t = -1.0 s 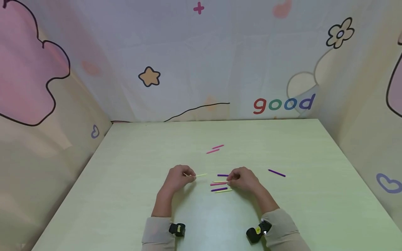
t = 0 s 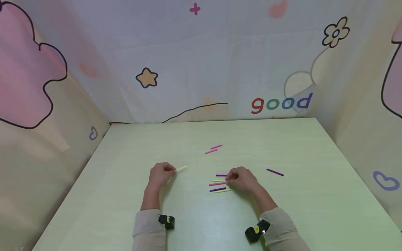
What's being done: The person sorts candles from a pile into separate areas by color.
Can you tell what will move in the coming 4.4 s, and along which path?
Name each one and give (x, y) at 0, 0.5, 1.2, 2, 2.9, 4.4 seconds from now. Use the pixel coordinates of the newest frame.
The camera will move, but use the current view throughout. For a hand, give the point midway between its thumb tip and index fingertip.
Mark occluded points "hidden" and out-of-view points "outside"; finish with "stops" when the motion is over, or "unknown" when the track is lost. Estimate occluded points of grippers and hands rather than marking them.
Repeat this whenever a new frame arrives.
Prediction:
left hand: (179, 168) (176, 169) (179, 167) (202, 172) (212, 175) (214, 179)

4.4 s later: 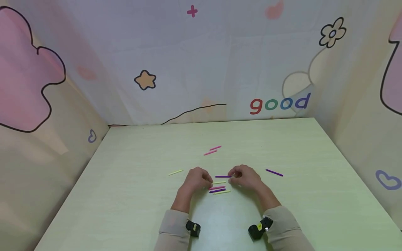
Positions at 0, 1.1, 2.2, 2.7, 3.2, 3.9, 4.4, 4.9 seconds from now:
yellow candle: (218, 183) (218, 180) (196, 178) (188, 176) (180, 175) (174, 175) stops
left hand: (214, 180) (213, 177) (192, 176) (185, 175) (178, 175) (173, 174) stops

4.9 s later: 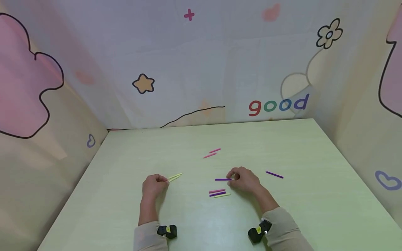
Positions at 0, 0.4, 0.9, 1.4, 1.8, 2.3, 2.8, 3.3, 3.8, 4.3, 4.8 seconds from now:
left hand: (172, 178) (172, 177) (181, 176) (191, 178) (198, 181) (205, 183) (210, 185) stops

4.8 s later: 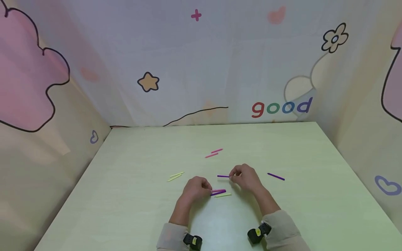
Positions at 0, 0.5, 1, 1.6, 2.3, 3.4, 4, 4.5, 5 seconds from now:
purple candle: (225, 176) (226, 174) (233, 178) (247, 177) (263, 175) (278, 177) stops
right hand: (231, 173) (232, 172) (239, 175) (252, 176) (267, 174) (282, 177) stops

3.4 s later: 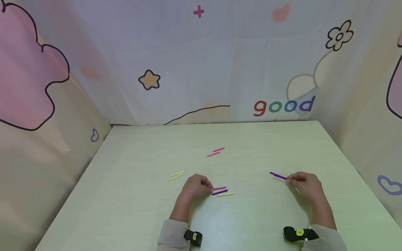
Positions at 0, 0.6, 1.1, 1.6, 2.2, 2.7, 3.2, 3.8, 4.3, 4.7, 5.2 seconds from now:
right hand: (284, 177) (284, 177) (285, 176) (283, 176) (273, 177) (260, 177) (249, 178) (236, 180) (229, 184) stops

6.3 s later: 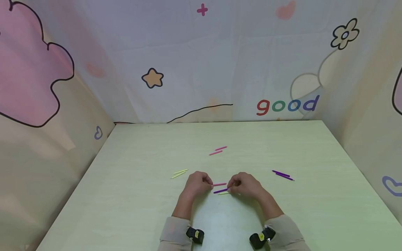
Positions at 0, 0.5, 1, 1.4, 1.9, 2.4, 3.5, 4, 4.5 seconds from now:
pink candle: (219, 185) (217, 181) (216, 179) (216, 176) (216, 171) (215, 163) (215, 156) stops
left hand: (213, 182) (212, 178) (211, 177) (211, 174) (211, 170) (211, 162) (211, 154) stops

